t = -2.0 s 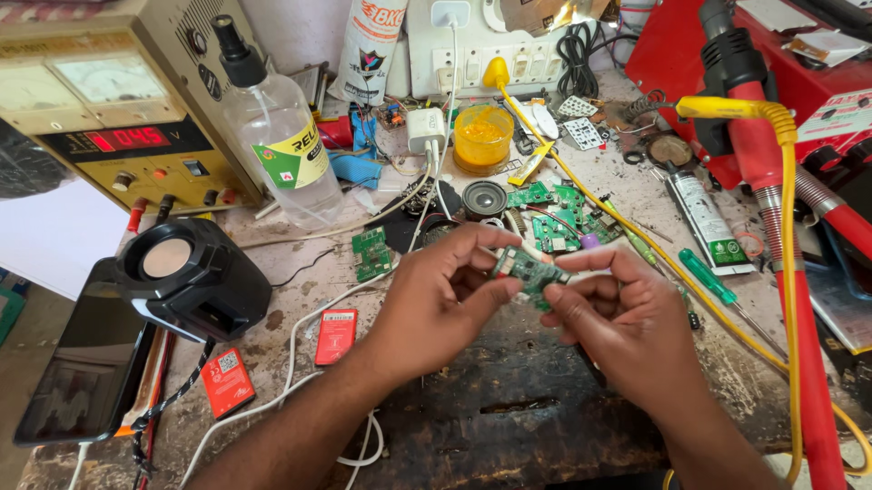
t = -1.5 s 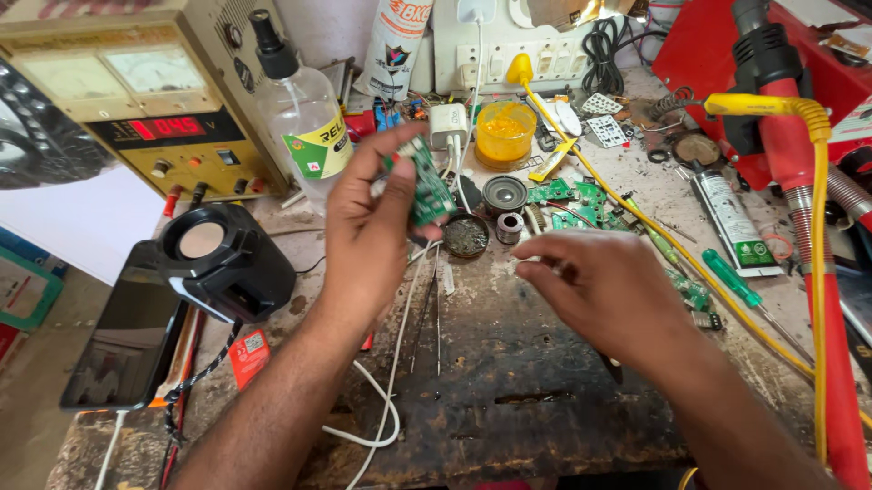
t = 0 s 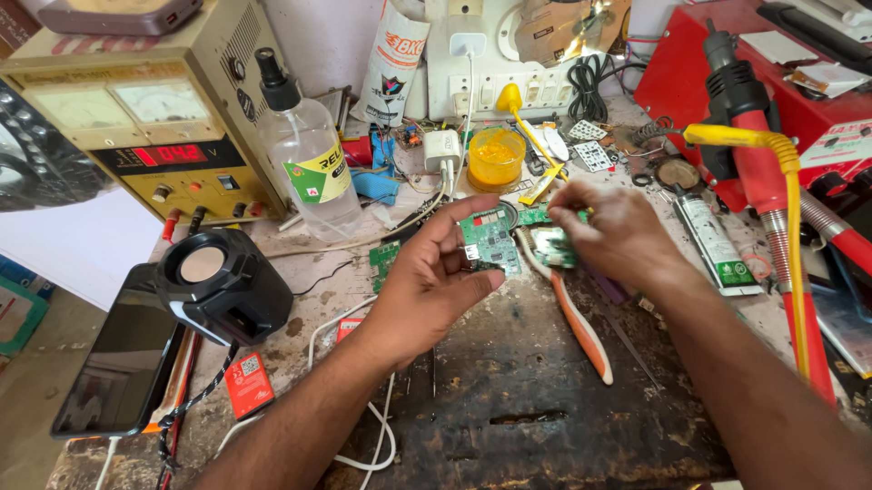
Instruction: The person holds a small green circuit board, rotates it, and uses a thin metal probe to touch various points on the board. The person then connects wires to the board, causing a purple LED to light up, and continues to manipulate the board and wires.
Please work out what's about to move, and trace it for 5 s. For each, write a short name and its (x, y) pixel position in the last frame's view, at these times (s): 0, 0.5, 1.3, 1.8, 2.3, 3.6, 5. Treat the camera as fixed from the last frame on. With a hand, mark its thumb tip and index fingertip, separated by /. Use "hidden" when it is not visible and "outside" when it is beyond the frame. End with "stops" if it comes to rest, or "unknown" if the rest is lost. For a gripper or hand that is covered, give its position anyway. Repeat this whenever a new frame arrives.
small green circuit board with LEDs: (490, 242) (479, 234) (499, 240) (488, 244) (492, 245) (496, 259) (447, 228)
purple cylindrical battery with wires: (609, 287) (565, 293) (538, 315) (540, 317) (541, 309) (557, 289) (431, 301)
left hand: (499, 282)/(499, 203) (473, 241)/(471, 191) (501, 264)/(499, 198) (503, 276)/(493, 214) (498, 277)/(495, 214) (474, 273)/(491, 222) (421, 222)/(441, 184)
right hand: (552, 217)/(553, 213) (558, 234)/(551, 217) (514, 249)/(512, 234) (510, 254)/(508, 241) (509, 258)/(510, 242) (594, 211)/(591, 204) (503, 226)/(488, 196)

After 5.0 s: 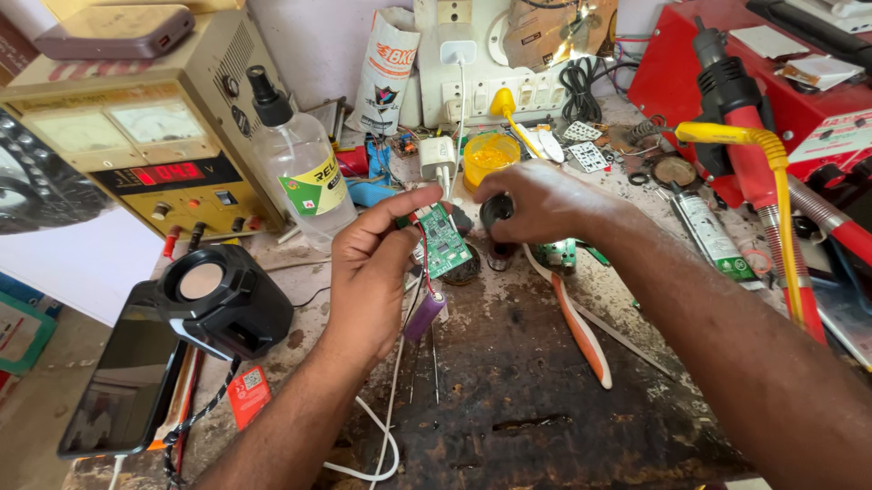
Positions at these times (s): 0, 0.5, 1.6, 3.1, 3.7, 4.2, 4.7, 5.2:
small green circuit board with LEDs: (441, 238) (449, 240) (479, 253) (488, 260) (491, 260) (501, 256) stops
purple cylindrical battery with wires: (424, 316) (436, 314) (468, 319) hidden hidden (473, 321) (475, 319) (468, 330)
small round speaker driver: (497, 214) (556, 312) (528, 319) stops
left hand: (415, 234)/(434, 195) (424, 241)/(438, 197) (476, 268)/(475, 209) (492, 287)/(492, 233) (495, 283)/(493, 233) (488, 266)/(489, 224) (502, 269)/(502, 238) (490, 264)/(500, 230)
right hand: (498, 233)/(483, 204) (540, 327)/(536, 279) (501, 258)/(499, 247) (506, 267)/(509, 255) (504, 268)/(510, 253) (521, 253)/(522, 221) (522, 260)/(519, 235) (522, 261)/(517, 232)

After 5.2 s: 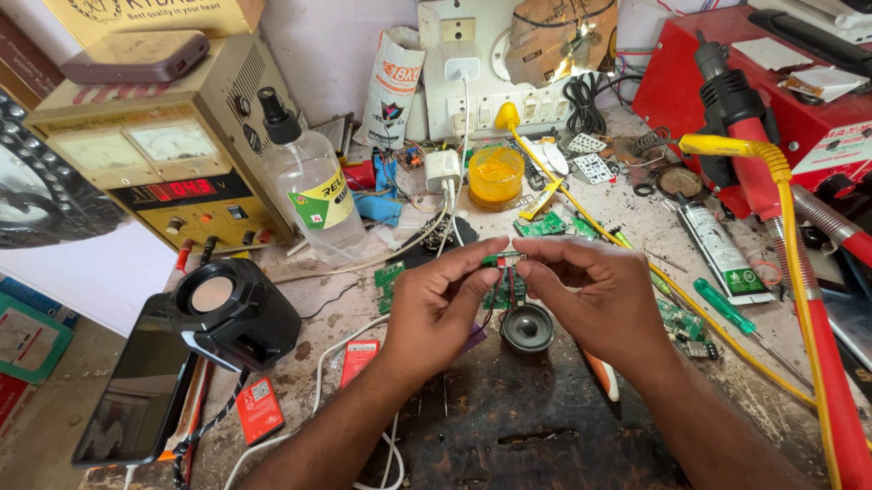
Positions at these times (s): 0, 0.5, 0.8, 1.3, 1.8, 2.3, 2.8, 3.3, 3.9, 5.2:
small green circuit board with LEDs: (503, 261) (501, 271) (502, 277) (504, 278) (497, 270) (495, 278) (519, 299) (514, 285) (503, 283) (513, 267)
purple cylindrical battery with wires: (471, 340) (471, 353) (464, 361) (462, 368) (460, 351) hidden hidden hidden (469, 365) (482, 347)
left hand: (493, 275)/(502, 242) (494, 286)/(502, 266) (495, 290)/(498, 279) (494, 291)/(499, 282) (505, 288)/(499, 247) (499, 293)/(486, 265) (502, 323)/(509, 321) (492, 304)/(501, 290) (520, 323)/(496, 253) (479, 289)/(485, 241)
right hand: (524, 272)/(518, 244) (522, 283)/(518, 257) (521, 289)/(519, 266) (519, 288)/(519, 269) (526, 272)/(518, 244) (520, 288)/(512, 265) (545, 265)/(521, 262) (550, 268)/(532, 263) (546, 280)/(534, 263) (550, 281)/(540, 241)

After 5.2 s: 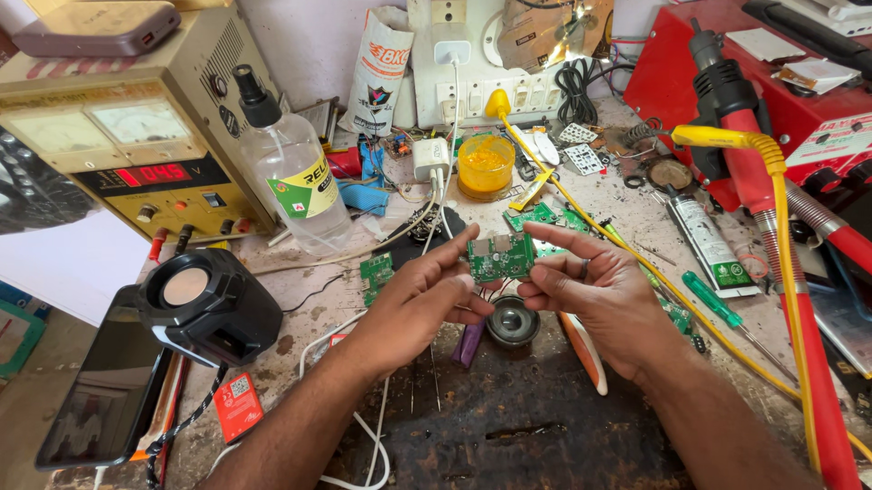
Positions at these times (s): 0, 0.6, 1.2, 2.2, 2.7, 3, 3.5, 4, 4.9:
small green circuit board with LEDs: (501, 257) (500, 258) (500, 260) (501, 262) (509, 274) (509, 277) (508, 279) (508, 278) (491, 253)
left hand: (466, 280)/(472, 230) (469, 278)/(477, 228) (474, 279)/(490, 233) (475, 276)/(489, 226) (485, 300)/(495, 252) (486, 300)/(496, 259) (482, 296)/(493, 264) (477, 292)/(487, 261) (463, 263)/(468, 261)
right hand: (539, 272)/(529, 230) (544, 268)/(527, 232) (533, 275)/(524, 235) (532, 275)/(524, 238) (541, 274)/(524, 250) (541, 278)/(527, 261) (539, 276)/(533, 262) (540, 274)/(538, 260) (526, 263)/(517, 249)

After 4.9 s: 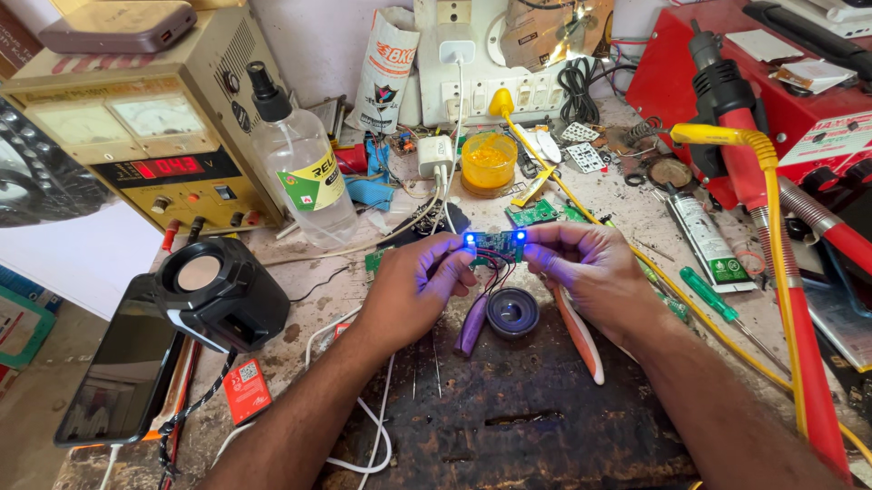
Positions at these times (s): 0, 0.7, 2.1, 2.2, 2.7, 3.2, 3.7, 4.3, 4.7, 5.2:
left hand: (468, 256)/(472, 254) (459, 246)/(466, 244) (480, 278)/(464, 212) (485, 284)/(484, 230) (488, 283)/(492, 238) (488, 282)/(494, 240) (476, 269)/(478, 229) (487, 281)/(493, 240) stops
right hand: (530, 256)/(521, 243) (513, 247)/(516, 237) (505, 260)/(509, 246) (504, 261)/(509, 248) (506, 266)/(512, 245) (504, 268)/(512, 246) (512, 267)/(519, 257) (512, 256)/(514, 242) stops

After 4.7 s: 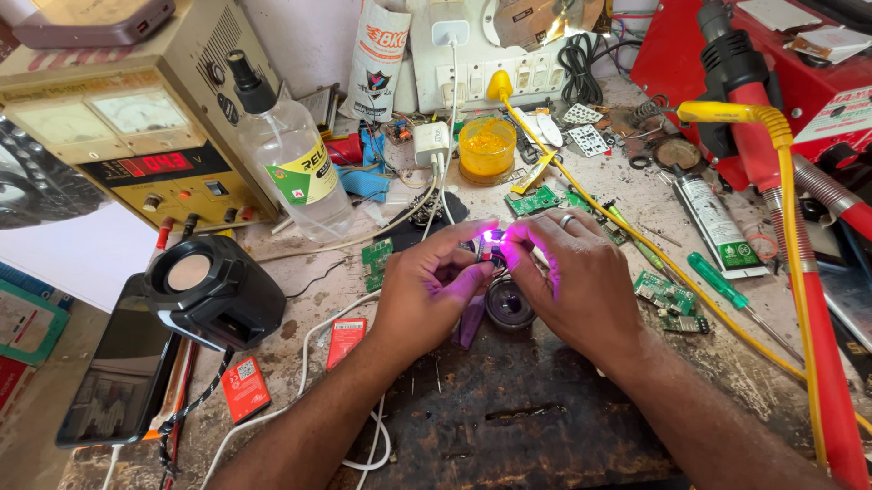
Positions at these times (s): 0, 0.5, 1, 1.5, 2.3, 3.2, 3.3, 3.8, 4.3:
left hand: (488, 270)/(491, 225) (489, 270)/(495, 225) (478, 256)/(488, 237) (480, 250)/(487, 237) (477, 258)/(474, 238) (468, 248)/(469, 240) stops
right hand: (511, 247)/(516, 229) (511, 248)/(511, 228) (505, 254)/(512, 240) (500, 254)/(506, 237) (536, 257)/(534, 235) (538, 249)/(532, 239) stops

